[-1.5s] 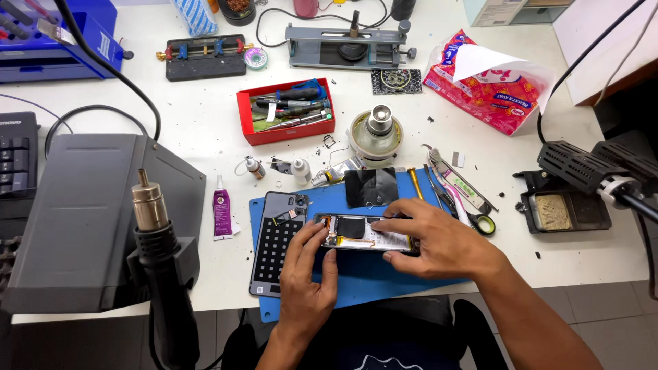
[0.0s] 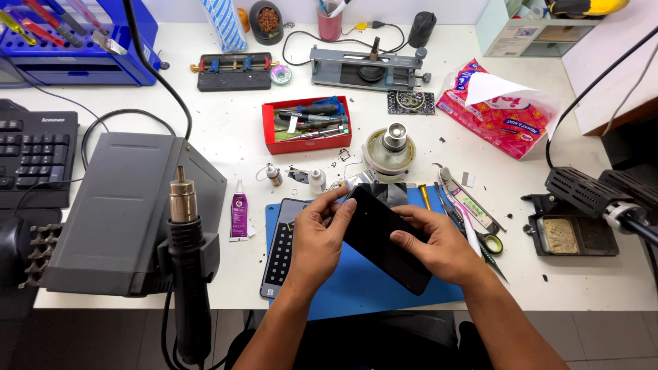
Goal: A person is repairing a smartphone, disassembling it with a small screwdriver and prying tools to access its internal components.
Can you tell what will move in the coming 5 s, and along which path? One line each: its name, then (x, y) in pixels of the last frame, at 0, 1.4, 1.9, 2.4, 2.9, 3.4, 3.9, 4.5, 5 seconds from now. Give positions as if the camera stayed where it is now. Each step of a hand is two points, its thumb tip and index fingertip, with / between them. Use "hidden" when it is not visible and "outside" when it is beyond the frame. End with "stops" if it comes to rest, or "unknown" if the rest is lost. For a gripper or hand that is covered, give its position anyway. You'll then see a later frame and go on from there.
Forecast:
black smartphone with open back: (385, 239) (382, 242) (382, 240) (382, 241) (383, 242) (383, 244) (389, 232) (386, 233) (387, 222)
left hand: (353, 202)/(350, 191) (349, 226)/(356, 215) (348, 228)/(356, 207) (348, 229)/(357, 212) (349, 229)/(357, 216) (349, 230)/(356, 222) (379, 255)/(382, 242) (370, 236)/(376, 232) (390, 268)/(388, 262)
right hand: (386, 235)/(380, 213) (391, 234)/(388, 206) (393, 233)/(387, 204) (393, 235)/(389, 205) (393, 237)/(390, 207) (394, 243)/(395, 209) (400, 232)/(402, 202) (395, 229)/(398, 198) (397, 216)/(401, 191)

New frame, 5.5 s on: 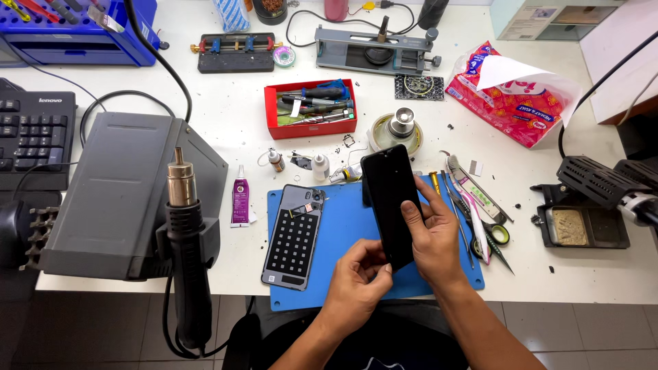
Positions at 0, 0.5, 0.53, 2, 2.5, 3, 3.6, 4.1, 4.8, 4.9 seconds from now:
black smartphone with open back: (393, 208) (390, 215) (390, 217) (395, 244) (395, 254) (392, 262) (391, 246) (422, 226) (426, 224) (427, 224)
left hand: (390, 265)/(396, 251) (376, 235)/(377, 221) (374, 231)/(370, 213) (346, 239)/(353, 230) (346, 242)/(354, 221) (344, 236)/(359, 221) (332, 227)/(346, 212) (366, 252)/(372, 233) (376, 262)/(384, 252) (378, 264)/(387, 254)
right hand: (402, 202)/(408, 176) (401, 211)/(407, 185) (401, 212)/(406, 186) (408, 242)/(403, 208) (405, 252)/(394, 221) (399, 259)/(383, 230) (410, 238)/(397, 193) (430, 210)/(422, 206) (427, 209)/(429, 197) (427, 209)/(426, 199)

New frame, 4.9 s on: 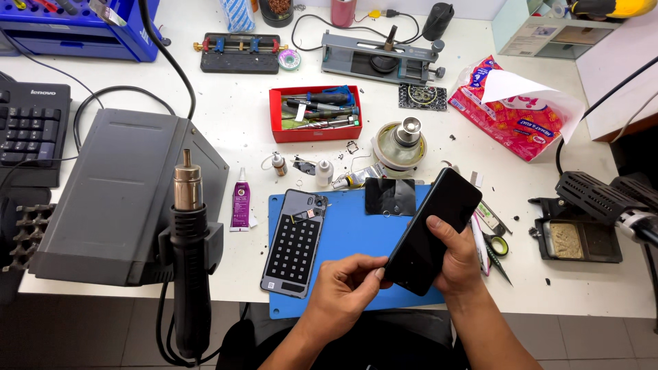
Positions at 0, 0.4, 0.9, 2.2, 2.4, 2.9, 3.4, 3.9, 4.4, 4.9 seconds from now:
black smartphone with open back: (432, 232) (424, 235) (419, 238) (416, 244) (417, 245) (424, 239) (423, 241) (424, 234) (430, 223) (431, 227)
left hand: (383, 272)/(392, 262) (384, 271)/(392, 264) (382, 262)/(388, 251) (391, 238)/(399, 220) (393, 235)/(404, 221) (391, 283)/(404, 271) (384, 285)/(397, 281) (385, 278)/(400, 270) (392, 257)/(395, 227) (389, 260)/(396, 233)
right hand: (432, 217)/(430, 207) (420, 223)/(416, 210) (413, 225)/(411, 211) (407, 236)/(410, 218) (409, 235)/(411, 218) (420, 226)/(416, 208) (416, 230)/(410, 213) (423, 220)/(417, 217) (437, 203)/(428, 203) (437, 208)/(427, 208)

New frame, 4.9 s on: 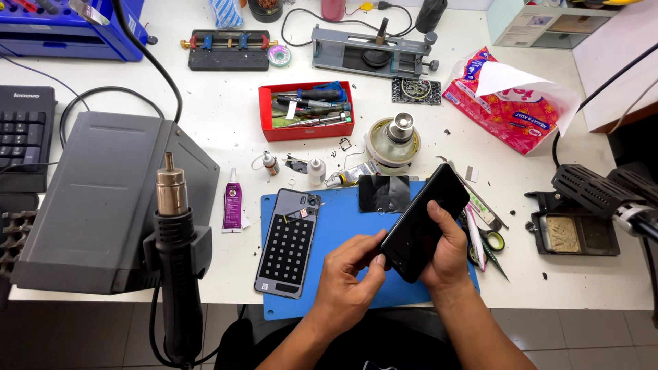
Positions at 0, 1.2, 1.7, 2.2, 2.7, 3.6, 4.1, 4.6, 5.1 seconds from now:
black smartphone with open back: (425, 223) (421, 235) (416, 237) (413, 239) (418, 238) (375, 274) (369, 261) (367, 255) (382, 244)
left hand: (383, 257)/(389, 230) (382, 281)/(393, 270) (381, 287)/(387, 282) (379, 284)/(391, 283) (371, 273)/(382, 276) (359, 218)/(375, 200) (352, 212)/(365, 191) (352, 205)/(370, 192) (411, 293)/(371, 210)
right hand: (431, 203)/(422, 203) (422, 221)/(413, 219) (415, 224)/(408, 206) (412, 228)/(402, 208) (415, 227)/(413, 216) (375, 275)/(361, 271) (388, 253)/(382, 238) (409, 241)/(409, 217) (410, 242)/(416, 223)

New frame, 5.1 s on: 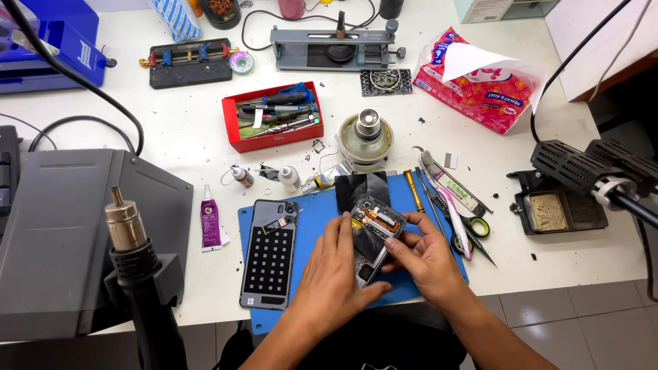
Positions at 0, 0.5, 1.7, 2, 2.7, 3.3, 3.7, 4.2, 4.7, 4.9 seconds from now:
black smartphone with open back: (362, 247) (351, 262) (352, 261) stops
small gold screwdriver: (415, 194) (413, 192) (403, 203) (398, 215) (387, 210) (388, 212) (389, 209) (388, 211) (393, 206) (393, 206)
left hand: (395, 293)/(347, 214) (368, 277)/(356, 227) (376, 287)/(362, 230) stops
right hand: (390, 241)/(396, 220) (408, 213)/(423, 200) (392, 217)/(391, 206) (385, 226)/(395, 214) (384, 214)/(384, 195) (392, 209)/(387, 190) (395, 207)/(386, 183) (393, 211)/(386, 189) (394, 209)/(392, 184) (397, 209)/(394, 185)

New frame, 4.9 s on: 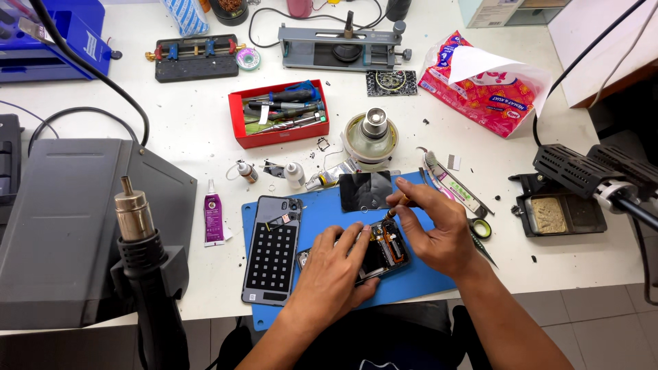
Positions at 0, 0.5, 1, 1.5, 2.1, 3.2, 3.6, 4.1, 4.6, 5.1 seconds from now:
black smartphone with open back: (355, 255) (355, 253) (355, 252) (354, 253) (354, 252) (357, 251) (354, 253) (351, 248) (330, 221) (350, 210)
small gold screwdriver: (397, 203) (426, 198) (438, 197) (429, 199) (439, 194) (448, 203) (430, 192) (417, 198) (423, 199) (423, 199)
left hand: (373, 282)/(368, 227) (374, 281)/(370, 227) (374, 279)/(371, 229) (374, 280)/(367, 224) (373, 280)/(364, 227) (388, 239)/(378, 221) (381, 280)/(372, 227) (369, 251)/(367, 214) (297, 200)/(349, 199) (332, 200)/(339, 186)
right hand: (399, 208)/(397, 184) (399, 207)/(394, 179) (398, 207)/(393, 183) (397, 209)/(396, 183) (415, 192)/(426, 160) (424, 200)/(436, 166) (400, 198)/(411, 174) (401, 206)/(409, 180) (364, 271)/(357, 228) (414, 217)/(397, 201)

